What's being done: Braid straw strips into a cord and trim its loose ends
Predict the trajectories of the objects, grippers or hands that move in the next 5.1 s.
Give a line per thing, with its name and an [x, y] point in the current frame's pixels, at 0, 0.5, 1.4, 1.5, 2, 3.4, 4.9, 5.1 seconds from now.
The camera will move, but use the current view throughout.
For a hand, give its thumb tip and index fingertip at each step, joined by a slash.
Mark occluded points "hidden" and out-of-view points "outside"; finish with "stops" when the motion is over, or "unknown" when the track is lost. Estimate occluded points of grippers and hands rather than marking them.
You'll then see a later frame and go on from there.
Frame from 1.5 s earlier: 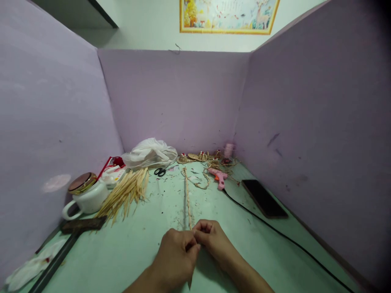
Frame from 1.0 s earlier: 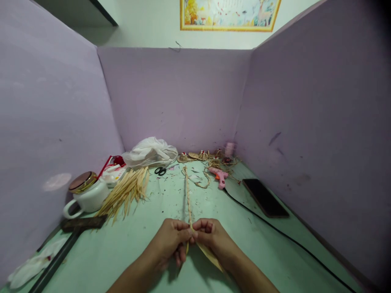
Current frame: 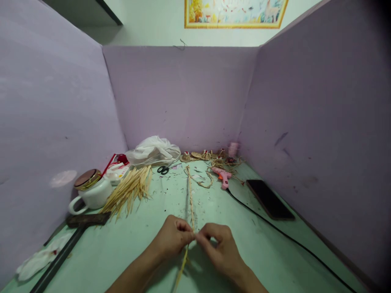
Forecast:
braided straw cord: [191, 202] [192, 202] [192, 202] [191, 201] [192, 203] [189, 181] [194, 181] [193, 182]
left hand: [194, 236]/[192, 242] [192, 237]/[191, 245] [199, 235]/[196, 245] [195, 239]/[191, 246] [190, 241]/[190, 249] [168, 183]/[175, 174] [197, 195]/[199, 200] [196, 199]/[199, 204]
right hand: [196, 235]/[199, 243] [194, 236]/[199, 238] [193, 239]/[196, 234] [193, 240]/[195, 239] [195, 251]/[195, 255] [192, 196]/[193, 201] [198, 192]/[198, 189] [197, 192]/[197, 192]

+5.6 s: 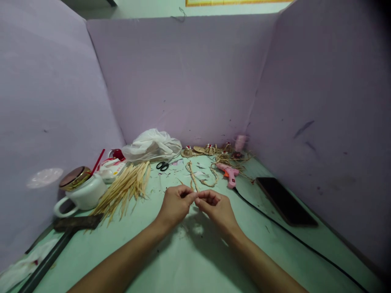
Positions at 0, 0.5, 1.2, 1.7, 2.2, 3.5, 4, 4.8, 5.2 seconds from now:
left hand: [197, 193]/[194, 201] [192, 192]/[194, 191] [191, 208]/[196, 213] [191, 212]/[191, 215] [196, 212]/[194, 211] [183, 190]/[184, 194] [183, 192]/[184, 187] [187, 192]/[187, 199] [192, 193]/[192, 197]
right hand: [194, 200]/[196, 198] [198, 200]/[199, 198] [191, 211]/[197, 207] [192, 214]/[197, 210] [195, 212]/[198, 208] [193, 200]/[188, 198] [197, 193]/[193, 200] [194, 197]/[195, 206] [195, 199]/[195, 205]

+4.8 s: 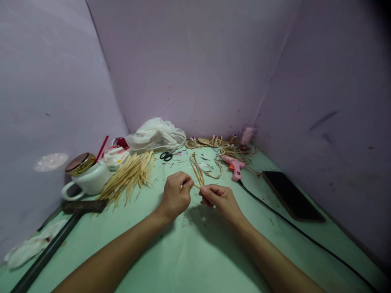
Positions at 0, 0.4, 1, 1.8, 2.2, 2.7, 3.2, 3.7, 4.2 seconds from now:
braided straw cord: [200, 173] [198, 174] [199, 175] [194, 184] [196, 185] [195, 182] [194, 175] [199, 173] [196, 174]
left hand: [192, 182]/[192, 189] [197, 183]/[197, 187] [196, 184]/[190, 194] [206, 197]/[201, 205] [208, 201]/[204, 213] [194, 186]/[198, 190] [200, 187]/[196, 196] unknown
right hand: [200, 187]/[200, 196] [201, 189]/[200, 195] [198, 195]/[199, 206] [204, 205]/[204, 212] [193, 235]/[211, 243] [195, 235]/[212, 242] [205, 186]/[207, 195] [193, 154]/[193, 156] [198, 158]/[200, 164]

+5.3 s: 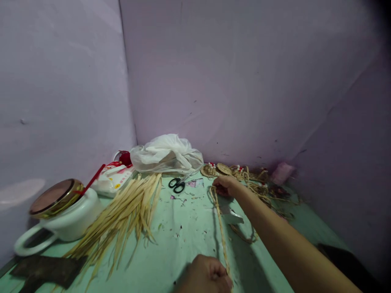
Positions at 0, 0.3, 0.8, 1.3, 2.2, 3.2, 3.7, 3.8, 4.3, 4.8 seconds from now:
braided straw cord: [221, 224] [219, 222] [247, 277] [235, 262] [246, 246] [263, 212] [253, 207] [236, 210] [218, 218] [234, 224]
left hand: [234, 283]/[226, 287] [232, 285]/[226, 291] [224, 242]/[220, 213] [214, 242]/[215, 238] [208, 211]/[199, 218] unknown

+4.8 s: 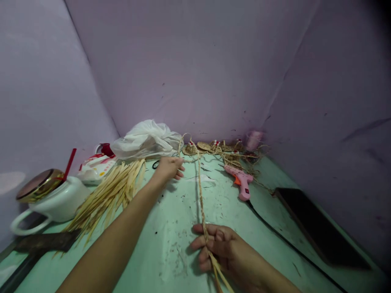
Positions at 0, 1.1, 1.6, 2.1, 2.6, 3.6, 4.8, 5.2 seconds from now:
braided straw cord: [200, 183] [200, 180] [201, 178] [204, 181] [211, 179] hidden [214, 182] [208, 186]
black-handled scissors: [156, 164] [160, 162] [170, 198] [169, 201] [195, 213] [200, 219] [196, 213] [199, 218]
left hand: [181, 162]/[181, 167] [153, 169]/[156, 165] [160, 205]/[165, 200] [174, 202]/[170, 211] [184, 225]/[193, 204] [188, 233]/[199, 213] [188, 229]/[194, 209] [189, 233]/[198, 209]
right hand: [203, 242]/[197, 231] [204, 247]/[195, 233] [201, 240]/[193, 229] [204, 221]/[200, 225] [213, 217]/[211, 216] unknown

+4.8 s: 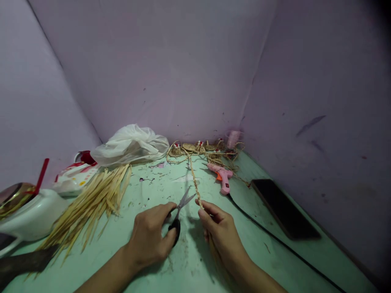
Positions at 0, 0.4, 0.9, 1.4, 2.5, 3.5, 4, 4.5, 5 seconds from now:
black-handled scissors: [178, 212] [181, 215] [182, 217] [181, 214] [181, 215] [168, 203] [178, 212] [178, 215] [178, 216]
left hand: [171, 228]/[178, 208] [173, 232]/[181, 207] [173, 232]/[182, 209] [170, 227]/[181, 207] [171, 228]/[181, 208] [169, 213]/[170, 201] [172, 230]/[176, 209] [172, 229]/[179, 210] [171, 228]/[180, 210]
right hand: [197, 209]/[194, 201] [197, 215]/[193, 204] [200, 212]/[195, 202] [199, 213]/[194, 206] [200, 213]/[195, 204] [197, 222]/[193, 211] [200, 208]/[195, 201] [200, 208]/[197, 199] [202, 211]/[198, 200]

